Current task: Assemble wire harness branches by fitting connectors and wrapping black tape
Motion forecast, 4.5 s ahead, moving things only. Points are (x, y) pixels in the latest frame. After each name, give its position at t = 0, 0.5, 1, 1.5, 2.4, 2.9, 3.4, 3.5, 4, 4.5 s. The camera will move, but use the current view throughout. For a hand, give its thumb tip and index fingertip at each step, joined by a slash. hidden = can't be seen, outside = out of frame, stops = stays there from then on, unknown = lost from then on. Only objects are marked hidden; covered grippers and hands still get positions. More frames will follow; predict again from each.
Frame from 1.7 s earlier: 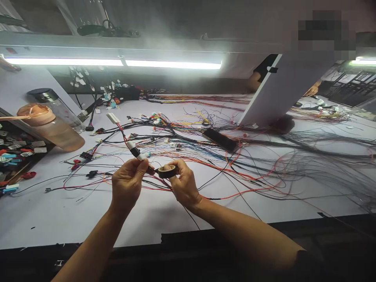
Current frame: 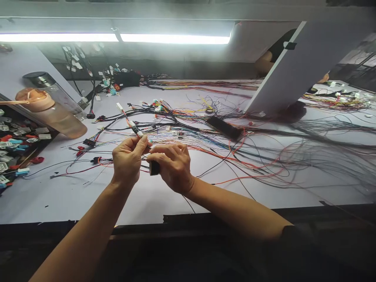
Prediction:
black tape roll: (154, 167) (170, 156) (165, 158) (161, 155) (151, 153) (164, 163) (170, 157) (168, 156) (164, 151) (160, 147)
red-black wire branch with white connector: (135, 130) (132, 133) (127, 141) (118, 134) (132, 119) (121, 128) (142, 141) (132, 136) (114, 146) (112, 135)
left hand: (149, 137)/(147, 141) (149, 148)/(148, 144) (152, 154)/(148, 153) (151, 149)/(147, 146) (156, 137)/(152, 138) (150, 139)/(145, 140) (160, 152)/(151, 146) (159, 152)/(148, 145) (157, 151)/(148, 149) (159, 147)/(150, 143)
right hand: (156, 158)/(149, 159) (168, 151)/(170, 150) (166, 160)/(166, 157) (162, 169)/(161, 170) (158, 156)/(155, 152) (165, 155)/(160, 154) (167, 155)/(167, 154) (167, 157)/(167, 156) (172, 158)/(169, 153) (163, 161)/(165, 158)

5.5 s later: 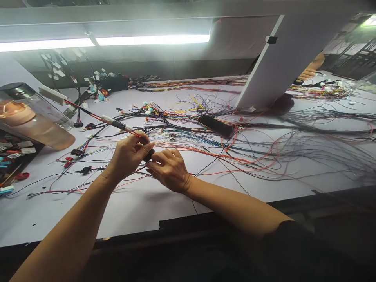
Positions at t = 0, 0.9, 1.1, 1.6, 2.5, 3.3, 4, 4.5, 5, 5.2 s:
black tape roll: (149, 155) (161, 162) (161, 164) (169, 164) hidden hidden (188, 117) (192, 126) stops
red-black wire branch with white connector: (119, 125) (106, 146) (119, 147) (119, 149) (121, 155) (121, 169) (119, 168) (122, 164) (129, 155) (126, 159)
left hand: (155, 147)/(147, 143) (149, 149)/(143, 149) (154, 155)/(154, 155) (157, 160)/(158, 166) (157, 163)/(157, 171) (159, 167)/(159, 169) (160, 162)/(160, 155) (151, 158)/(159, 155) (144, 156)/(150, 153) (138, 155)/(143, 154)
right hand: (149, 166)/(150, 165) (163, 158)/(162, 155) (162, 159)/(162, 157) (163, 160)/(161, 163) (161, 168)/(158, 168) (161, 163)/(162, 163) (184, 121)/(185, 114) unknown

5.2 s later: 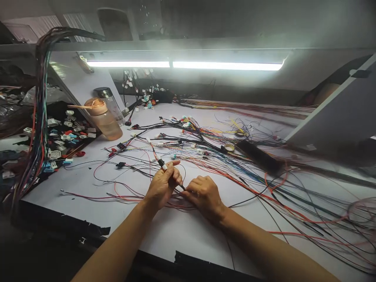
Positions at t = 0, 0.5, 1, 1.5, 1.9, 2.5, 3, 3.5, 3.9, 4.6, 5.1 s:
red-black wire branch with white connector: (162, 163) (154, 164) (160, 170) (153, 187) (145, 195) (146, 211) (138, 198) (135, 179) (134, 176) (133, 172) (140, 166)
black wire branch with black connector: (120, 164) (120, 164) (120, 164) (120, 164) (120, 164) (120, 164) (120, 164) (141, 158) (131, 153) (122, 152) (129, 151)
left hand: (176, 163)/(179, 162) (154, 154)/(160, 156) (142, 150)/(153, 151) (125, 173)/(135, 175) (133, 187)/(133, 181) (139, 212)/(140, 197) (129, 193)/(131, 190) (126, 172)/(130, 169) (127, 163)/(130, 161) (116, 154)/(118, 150) (120, 162)/(124, 155)
right hand: (182, 191)/(188, 193) (185, 190)/(187, 193) (164, 178)/(165, 184) (166, 188)/(167, 193) (208, 220)/(204, 203) (182, 197)/(180, 195) (167, 182)/(168, 181) (172, 165)/(170, 162) (165, 193)/(162, 186) (139, 179)/(143, 178) (144, 173)/(147, 176)

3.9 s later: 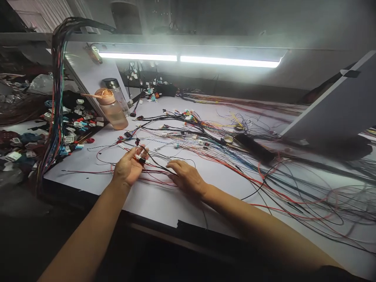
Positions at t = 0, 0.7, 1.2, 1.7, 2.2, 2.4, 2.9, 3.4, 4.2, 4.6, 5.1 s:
red-black wire branch with white connector: (142, 161) (142, 156) (148, 152) (152, 149) (135, 167) (131, 175) (131, 176) (131, 174) (127, 203) (131, 198) (129, 204)
black wire branch with black connector: (137, 142) (129, 140) (136, 139) (134, 136) (116, 156) (110, 167) (112, 167) (112, 163) (108, 188) (109, 190) (107, 196)
left hand: (135, 149)/(138, 147) (126, 140)/(128, 136) (130, 147)/(133, 141) (125, 155)/(119, 150) (126, 154)/(132, 153) (123, 166)/(127, 166) (123, 167)/(126, 168) (124, 164)/(128, 166) (115, 199)/(118, 208) (146, 201)/(154, 189) (145, 206)/(155, 197)
right hand: (169, 176)/(166, 170) (146, 162)/(149, 162) (151, 157)/(153, 161) (156, 154)/(156, 155) (192, 188)/(190, 174) (216, 213)/(215, 195) (264, 177)/(260, 172) (228, 200)/(227, 178) (196, 196)/(185, 198) (194, 196)/(184, 195) (158, 209)/(156, 187)

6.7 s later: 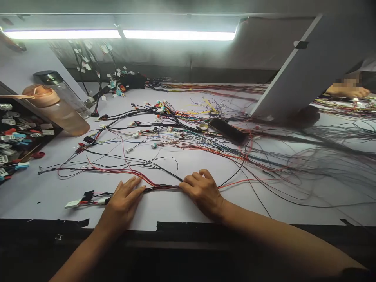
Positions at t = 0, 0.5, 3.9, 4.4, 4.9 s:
red-black wire branch with white connector: (108, 201) (119, 193) stops
black wire branch with black connector: (88, 195) (100, 187) stops
left hand: (141, 198)/(146, 191) (169, 191)/(170, 174) unknown
right hand: (185, 187)/(182, 190) (168, 161)/(174, 169) (256, 172)/(249, 171) (223, 166)/(219, 153) (172, 171)/(176, 154)

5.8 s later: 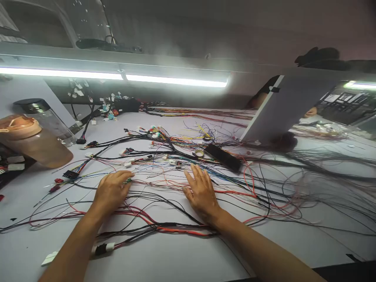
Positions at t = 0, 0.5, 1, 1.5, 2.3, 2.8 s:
thin wires with teal connector: (129, 180) hidden hidden hidden (165, 159) (130, 169)
left hand: (130, 181)/(134, 176) (145, 187)/(149, 178) (147, 186)/(148, 178) (155, 186)/(155, 170) (157, 190)/(157, 176) (129, 169)/(134, 172)
right hand: (183, 186)/(184, 171) (183, 181)/(186, 168) (181, 170)/(183, 163) (168, 188)/(171, 180) (162, 162)/(163, 163) (165, 192)/(166, 174)

